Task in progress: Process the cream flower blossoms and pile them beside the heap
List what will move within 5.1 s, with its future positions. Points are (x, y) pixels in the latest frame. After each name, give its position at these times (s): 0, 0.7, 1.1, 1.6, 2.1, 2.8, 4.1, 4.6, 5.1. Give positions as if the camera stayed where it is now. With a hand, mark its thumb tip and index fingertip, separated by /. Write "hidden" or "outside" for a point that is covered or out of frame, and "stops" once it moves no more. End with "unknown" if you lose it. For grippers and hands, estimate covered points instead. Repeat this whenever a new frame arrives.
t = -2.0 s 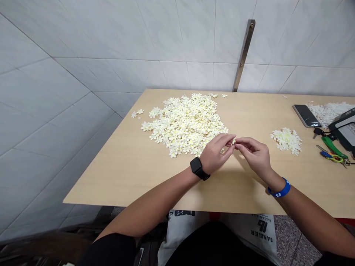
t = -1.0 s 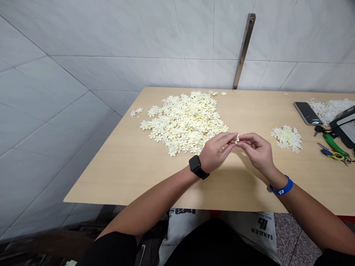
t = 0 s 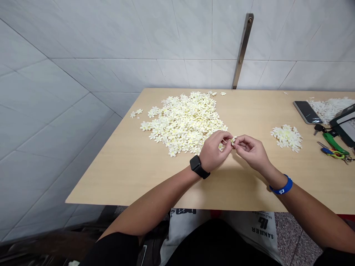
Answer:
cream flower blossom: (233, 141) (271, 132) hidden hidden hidden hidden hidden hidden hidden
cream flower blossom: hidden hidden hidden (231, 141) (238, 139) (238, 139) (237, 139) (239, 140) (238, 142)
left hand: (229, 142)/(232, 140) (223, 136)/(226, 133) (225, 138)/(228, 135) (230, 141)/(232, 137) (234, 144)/(240, 138) (237, 144)/(239, 139) (234, 145)/(238, 141) (236, 148)/(243, 143) (236, 145)/(239, 141)
right hand: (232, 147)/(235, 147) (269, 134)/(274, 139) (292, 127)/(297, 128) (235, 144)/(230, 138) (237, 143)/(236, 139) (238, 143)/(238, 142) (238, 144)/(236, 145) (239, 145)/(238, 147) (239, 144)/(240, 147)

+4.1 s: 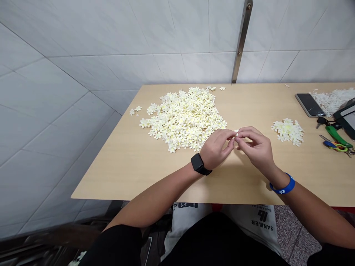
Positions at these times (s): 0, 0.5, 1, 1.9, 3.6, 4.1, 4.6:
left hand: (233, 139)/(237, 136) (235, 142)/(242, 137) (235, 140)/(238, 135) (232, 138)/(234, 134) (226, 134)/(230, 131) stops

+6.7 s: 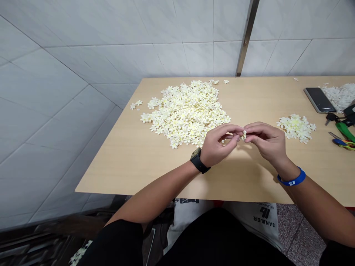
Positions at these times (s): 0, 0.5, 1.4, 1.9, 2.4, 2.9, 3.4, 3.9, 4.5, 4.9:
left hand: (239, 137)/(244, 132) (239, 137)/(243, 132) (244, 139)/(244, 137) (244, 140)/(244, 139) (243, 140)/(243, 136) (242, 138)/(242, 137) (242, 137)/(242, 136) (241, 137)/(242, 137) (240, 136)/(241, 136) (245, 143)/(243, 138)

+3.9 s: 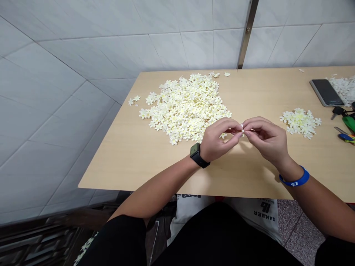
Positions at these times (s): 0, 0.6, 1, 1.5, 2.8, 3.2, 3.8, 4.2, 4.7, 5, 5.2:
cream flower blossom: (242, 130) (242, 129) (243, 131) (244, 131) (243, 131) (240, 127) (236, 127) (235, 127) (305, 116) hidden hidden
left hand: (242, 132)/(243, 132) (241, 132)/(243, 132) (246, 138)/(244, 134) (246, 138)/(245, 135) (246, 138)/(244, 135) (238, 130)/(239, 129) (237, 128)/(233, 128) (232, 127)/(229, 127) (225, 123)/(227, 120) (223, 121)/(225, 118) (227, 123)/(230, 121)
right hand: (245, 133)/(243, 133) (243, 133)/(244, 132) (243, 133)/(245, 133) (244, 133)/(246, 134) (244, 131)/(244, 133) (244, 129)/(244, 132) (242, 129)/(241, 131) (242, 128)/(243, 130) (308, 111)/(313, 114) (253, 122)/(252, 122) (230, 127)/(227, 126)

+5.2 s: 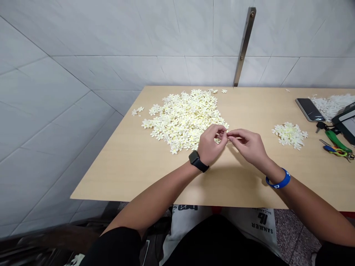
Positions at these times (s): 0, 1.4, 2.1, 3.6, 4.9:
left hand: (225, 134)/(227, 132) (228, 137)/(231, 135) (226, 136)/(227, 133) (225, 135)/(228, 134) (233, 140)/(235, 138)
right hand: (228, 138)/(224, 137) (231, 139)/(235, 139) (233, 143)/(235, 142) (228, 138)/(227, 138) (233, 137)/(234, 138)

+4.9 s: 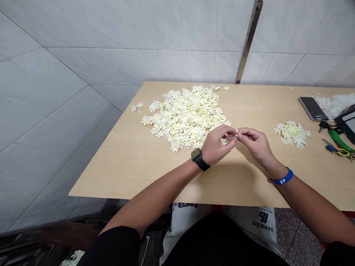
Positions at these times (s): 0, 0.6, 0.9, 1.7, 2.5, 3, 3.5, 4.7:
left hand: (236, 138)/(238, 136) (235, 138)/(237, 137) (230, 138)/(235, 137) (232, 135)/(232, 135) (233, 138)/(231, 139) (231, 136)/(231, 134) (229, 134)/(231, 130) (231, 136)/(235, 133)

